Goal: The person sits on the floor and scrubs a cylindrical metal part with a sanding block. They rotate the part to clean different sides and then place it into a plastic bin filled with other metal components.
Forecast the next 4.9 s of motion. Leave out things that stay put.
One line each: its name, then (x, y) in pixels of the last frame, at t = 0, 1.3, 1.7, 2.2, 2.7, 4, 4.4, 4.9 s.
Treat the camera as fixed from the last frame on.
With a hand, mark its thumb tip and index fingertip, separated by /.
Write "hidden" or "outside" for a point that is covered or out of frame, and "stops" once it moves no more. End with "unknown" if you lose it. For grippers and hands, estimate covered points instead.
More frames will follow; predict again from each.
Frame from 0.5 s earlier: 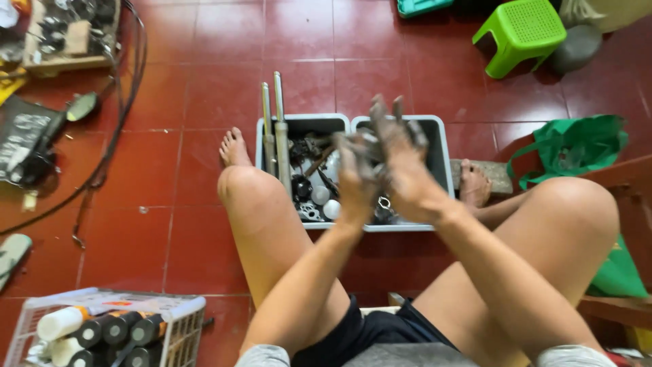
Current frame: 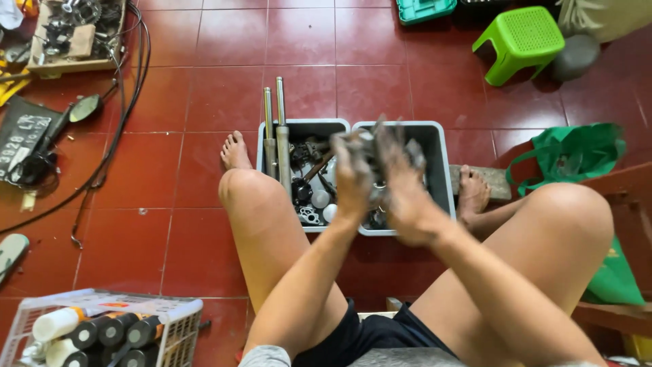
silver metal piston: (367, 153) (367, 148) (354, 140) (328, 131) (337, 132) (365, 157) (351, 140) (360, 145)
small gray sanding pad: hidden hidden hidden (379, 203) (372, 168) (375, 140) (364, 142) (377, 166)
left hand: (354, 142)/(361, 138) (342, 127)/(364, 131) (342, 121)/(346, 122) (320, 117)/(323, 118) (310, 112)/(335, 108) (344, 146)/(355, 143) (332, 127)/(329, 114) (331, 122)/(345, 119)
right hand: (363, 199)/(376, 135) (378, 176)/(369, 132) (397, 134)/(395, 119) (373, 196)/(378, 199) (375, 168)/(377, 170) (368, 187)/(372, 135) (364, 176)/(362, 147) (373, 158)/(370, 148)

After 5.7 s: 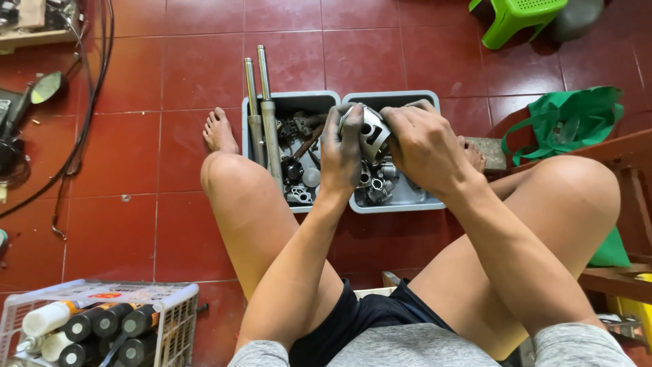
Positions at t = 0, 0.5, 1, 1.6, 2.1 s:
left hand: (361, 106)/(364, 110) (359, 108)/(367, 114) (361, 105)/(363, 113) (357, 109)/(361, 120) (338, 103)/(353, 125)
right hand: (388, 127)/(378, 111) (397, 119)/(393, 110) (393, 132)/(381, 112) (391, 132)/(389, 128) (404, 150)/(387, 121)

